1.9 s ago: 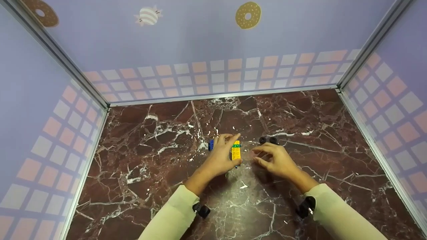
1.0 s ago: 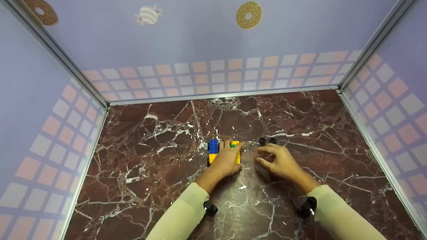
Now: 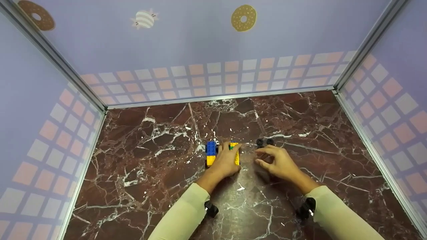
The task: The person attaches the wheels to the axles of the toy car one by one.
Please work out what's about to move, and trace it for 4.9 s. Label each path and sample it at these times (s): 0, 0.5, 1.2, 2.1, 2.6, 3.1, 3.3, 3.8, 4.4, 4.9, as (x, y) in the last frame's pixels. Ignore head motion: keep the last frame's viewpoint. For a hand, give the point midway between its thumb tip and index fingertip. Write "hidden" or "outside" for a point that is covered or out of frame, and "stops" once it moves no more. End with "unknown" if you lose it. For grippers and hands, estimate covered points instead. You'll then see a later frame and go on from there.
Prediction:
left hand: (238, 153) (239, 152) (242, 150) (236, 143) (234, 142) (232, 142) (232, 143) (232, 144) (230, 143) (228, 142)
right hand: (254, 154) (254, 153) (255, 153) (259, 148) (258, 147) (257, 147) (257, 147) (258, 149) (260, 147) (261, 144)

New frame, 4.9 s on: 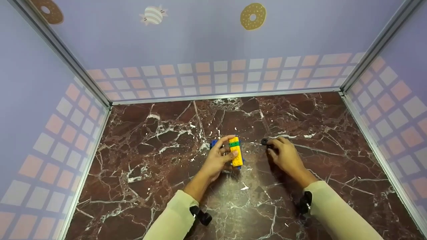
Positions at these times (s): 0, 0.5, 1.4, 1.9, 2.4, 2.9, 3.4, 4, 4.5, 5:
small black toy wheel: (270, 147) (265, 143) (250, 141) (244, 143) stops
right hand: (266, 144) (261, 140) (247, 139) (241, 141) stops

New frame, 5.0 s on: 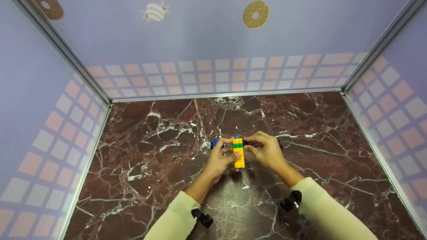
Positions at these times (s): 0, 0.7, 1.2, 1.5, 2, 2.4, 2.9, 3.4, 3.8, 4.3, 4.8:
small black toy wheel: hidden hidden hidden hidden hidden (274, 150) (278, 148) (279, 150) (278, 149) (269, 146) (259, 150)
right hand: (241, 141) (243, 141) (244, 139) (249, 138) (263, 143) (270, 147) (274, 146) (276, 148) (273, 146) (264, 145) (255, 149)

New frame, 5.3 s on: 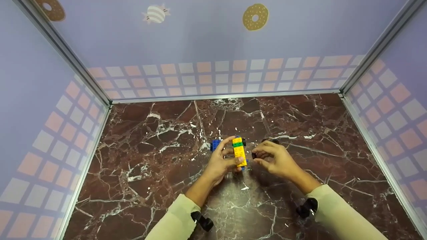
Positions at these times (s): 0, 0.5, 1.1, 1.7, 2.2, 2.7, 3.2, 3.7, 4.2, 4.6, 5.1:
small black toy wheel: (254, 155) (251, 159) (250, 159) (249, 161) stops
right hand: (251, 155) (248, 158) (247, 158) (245, 159) stops

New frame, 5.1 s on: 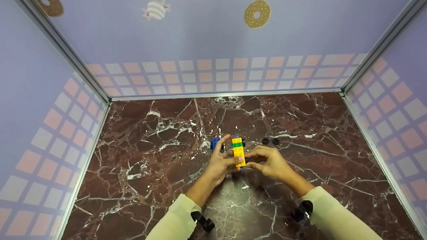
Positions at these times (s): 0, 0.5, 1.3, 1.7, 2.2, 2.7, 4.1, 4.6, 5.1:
small black toy wheel: (244, 143) (245, 141) hidden hidden hidden hidden (234, 168) stops
small black toy wheel: (247, 160) (248, 160) (251, 164) (251, 163) (248, 163) (238, 160) (230, 147) stops
left hand: (233, 143) (234, 143) (238, 146) (240, 150) (237, 147) (230, 142) (233, 138) (237, 142) (237, 142)
right hand: (244, 159) (246, 145) (237, 135) (238, 135) (242, 133) (248, 138) (240, 164) stops

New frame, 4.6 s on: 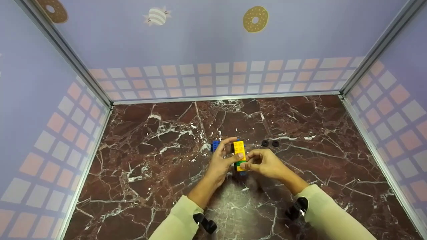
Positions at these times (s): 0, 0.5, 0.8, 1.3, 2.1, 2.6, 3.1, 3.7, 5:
small black toy wheel: (265, 143) (265, 143) (265, 143) (265, 143) (265, 143) (264, 144) (266, 146) (265, 148) (246, 148)
right hand: (241, 163) (241, 163) (245, 156) (256, 148) (262, 144) (263, 147) (264, 150) (260, 145) (244, 146)

